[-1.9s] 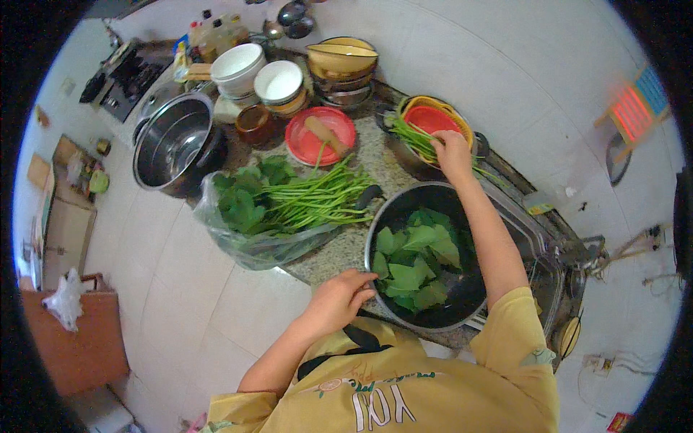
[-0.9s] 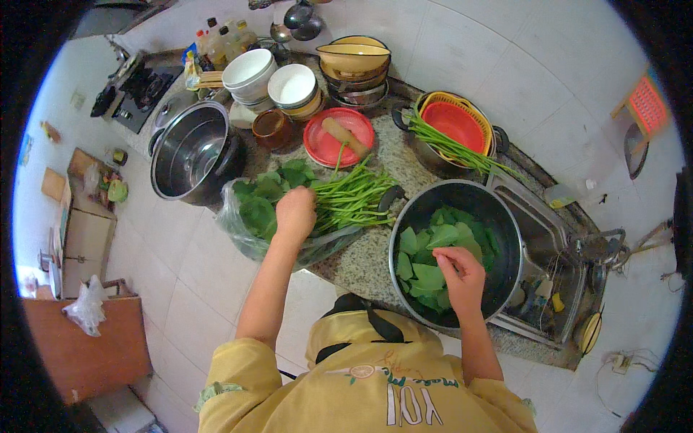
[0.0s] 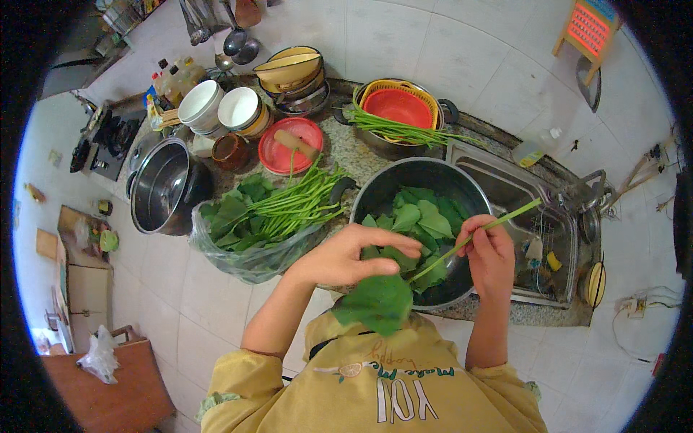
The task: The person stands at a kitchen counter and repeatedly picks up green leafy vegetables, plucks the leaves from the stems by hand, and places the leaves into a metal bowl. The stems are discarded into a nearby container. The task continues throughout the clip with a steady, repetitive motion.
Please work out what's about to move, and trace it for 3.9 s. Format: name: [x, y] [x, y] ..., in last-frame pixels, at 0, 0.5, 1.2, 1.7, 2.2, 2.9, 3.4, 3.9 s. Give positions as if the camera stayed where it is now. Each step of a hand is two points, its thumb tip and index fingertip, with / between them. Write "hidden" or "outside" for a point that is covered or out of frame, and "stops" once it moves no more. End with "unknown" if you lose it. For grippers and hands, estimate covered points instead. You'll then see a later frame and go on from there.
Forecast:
long green vegetable stem: [471, 238] [474, 226] [357, 204] [365, 219] [363, 230] [343, 235] [342, 228] [349, 232]
large blemished green leaf: [376, 303] [420, 316] [442, 276] [467, 275] [459, 283] [466, 280] [461, 267] [445, 266]
left hand: [400, 267]/[414, 248] [445, 272]/[436, 271] [429, 249]/[433, 260] [442, 260]/[449, 231] [438, 265]/[444, 234] [432, 265]/[440, 232] [412, 255]/[412, 233] [416, 251]/[416, 242]
right hand: [478, 227]/[469, 227] [479, 223]/[463, 213] [469, 273]/[462, 245] [476, 289]/[486, 257] [475, 294]/[492, 260] [482, 296]/[510, 249] [473, 287]/[501, 238] [451, 264]/[452, 250]

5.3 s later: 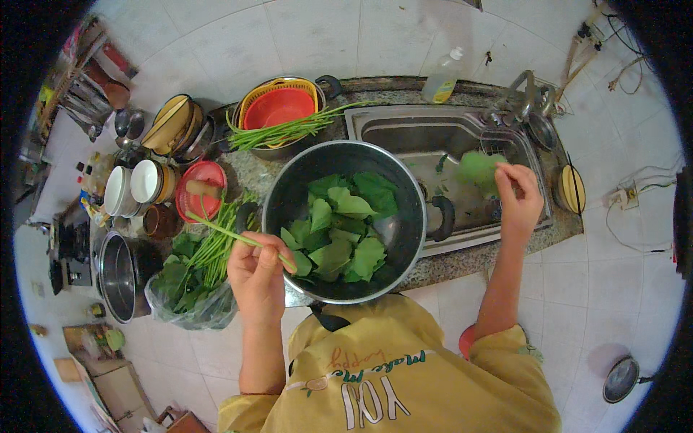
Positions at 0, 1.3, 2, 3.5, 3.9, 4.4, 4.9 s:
long green vegetable stem: [244, 239] [353, 176] [306, 128] hidden hidden hidden hidden
pair of green vegetable stems: hidden hidden hidden [188, 245] [296, 235] [336, 213] [350, 225]
left hand: [268, 247]/[270, 242] [345, 271]/[348, 267] [301, 264]/[304, 255] [187, 262]/[184, 255] [257, 264]/[256, 245] [252, 269]/[244, 239] [264, 265]/[267, 261]
right hand: [490, 176]/[494, 167] [355, 191]/[346, 193] [323, 136]/[327, 134] [337, 230]/[333, 222] [279, 246]/[271, 236] [361, 198]/[352, 199] [370, 203]/[362, 202]

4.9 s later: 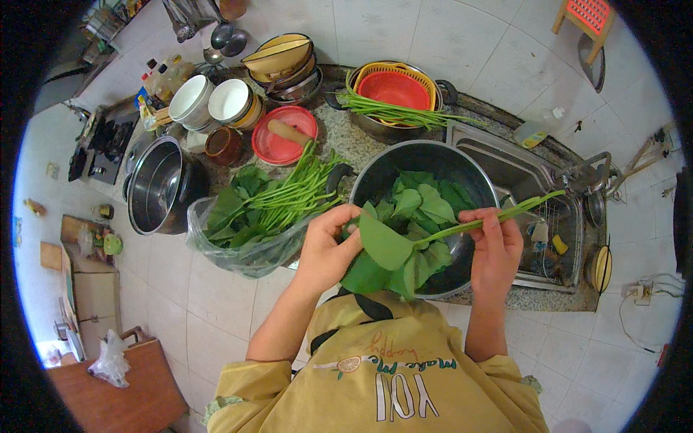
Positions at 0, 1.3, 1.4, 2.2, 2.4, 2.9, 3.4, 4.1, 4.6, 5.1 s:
pair of green vegetable stems: [471, 225] [479, 225] [479, 226] [511, 239] [515, 237] [517, 238] [508, 230] [518, 226] [510, 219] [511, 224]
left hand: [369, 230]/[372, 228] [407, 236]/[418, 243] [405, 234]/[418, 244] [402, 271]/[416, 233] [392, 246]/[402, 220] [426, 281]/[427, 239] [429, 255]/[437, 253] [429, 258]/[447, 238] [425, 240]/[416, 267] [441, 264]/[447, 249]
right hand: [490, 213]/[481, 210] [490, 211]/[483, 213] [493, 212]/[486, 213] [521, 217]/[519, 218] [510, 221]/[514, 226] [503, 223]/[509, 228] [496, 224]/[501, 222] [531, 216]/[525, 212] [516, 211]/[511, 206] [515, 216]/[511, 211]

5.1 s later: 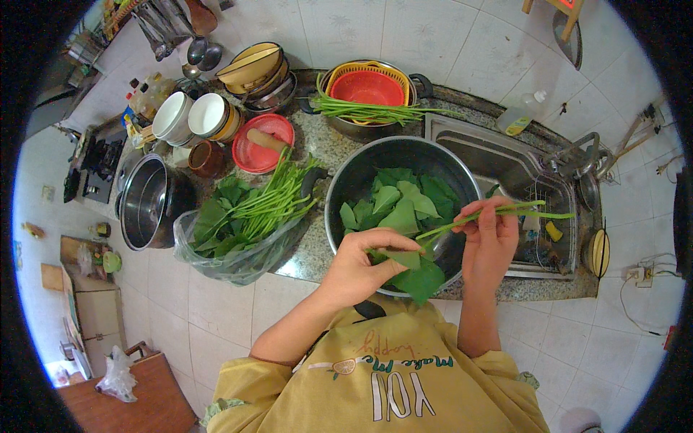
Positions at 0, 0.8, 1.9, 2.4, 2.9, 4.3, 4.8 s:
pair of green vegetable stems: [485, 214] [499, 213] [563, 263] [573, 278] [567, 246] [568, 236] [558, 223]
left hand: [413, 261]/[418, 246] [399, 264]/[409, 238] [456, 254]/[470, 204] [524, 199]/[513, 183] [530, 202]/[526, 206] [493, 173]/[492, 178] [514, 202]/[518, 185]
right hand: [490, 206]/[487, 201] [514, 202]/[510, 197] [585, 265]/[583, 256] [586, 283]/[581, 278] [574, 247]/[570, 243] [582, 239]/[577, 234] [568, 226]/[561, 221]

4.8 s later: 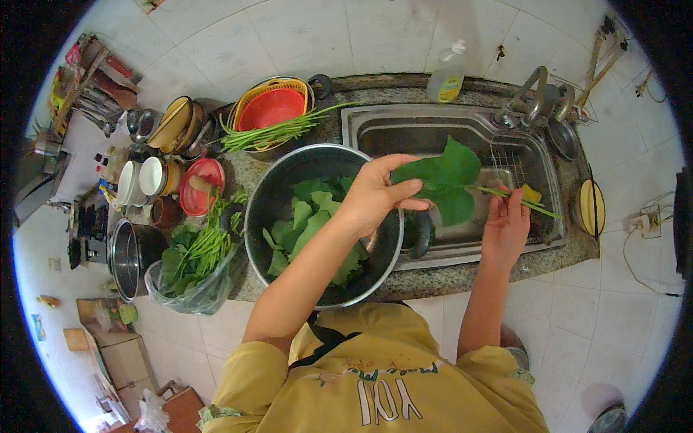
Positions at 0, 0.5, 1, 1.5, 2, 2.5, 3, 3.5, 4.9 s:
pair of green vegetable stems: [500, 194] [475, 185] [437, 190] [392, 202] [360, 212] [349, 211] [334, 215] [328, 211] [327, 203]
left hand: [421, 186]/[428, 163] [361, 214]/[378, 169] [340, 214]/[343, 189] [259, 222]/[267, 205] [278, 251]/[271, 223] [287, 256]/[287, 243] [269, 266]/[279, 256] [271, 277]/[274, 259] [223, 224]/[280, 219]
right hand: [521, 192]/[514, 188] [504, 180]/[495, 178] [471, 180]/[462, 177] [392, 197]/[392, 188] [368, 205]/[368, 199] [350, 208]/[349, 199] [348, 208]/[347, 196] [346, 203]/[345, 192] [319, 223]/[320, 207]

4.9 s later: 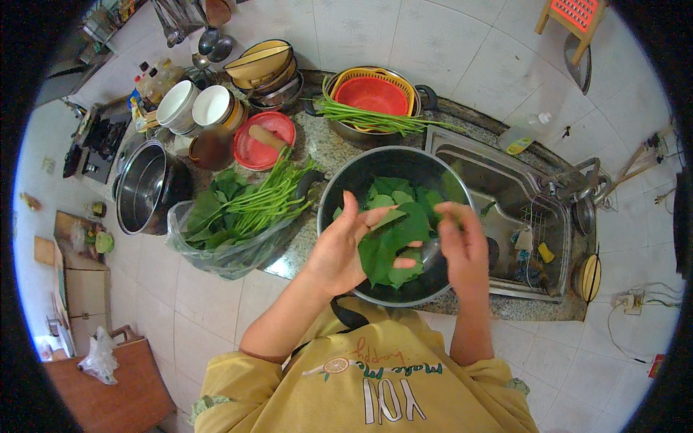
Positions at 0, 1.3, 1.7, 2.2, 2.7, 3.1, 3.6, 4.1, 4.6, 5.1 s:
pair of green vegetable stems: [455, 211] [452, 218] [434, 193] [378, 114] [365, 114] hidden hidden hidden hidden hidden
green stem with broad leaf: hidden hidden hidden hidden hidden hidden [231, 207] [354, 201] [436, 224] [438, 231]
left hand: [347, 192]/[407, 209] [395, 237]/[396, 215] [370, 221]/[369, 218] [354, 274]/[361, 240] [333, 277]/[342, 261] [234, 213]/[238, 198] [222, 215]/[222, 207] [311, 222]/[323, 218] [335, 233]/[383, 227] [380, 235]/[396, 235]
right hand: [442, 226]/[445, 211] [428, 224]/[419, 221] [443, 197]/[427, 186] [376, 115]/[369, 106] [363, 120]/[359, 101] [390, 198]/[387, 190] [411, 219]/[409, 212] [369, 230]/[363, 209] [433, 216]/[426, 214] [420, 251]/[426, 208]

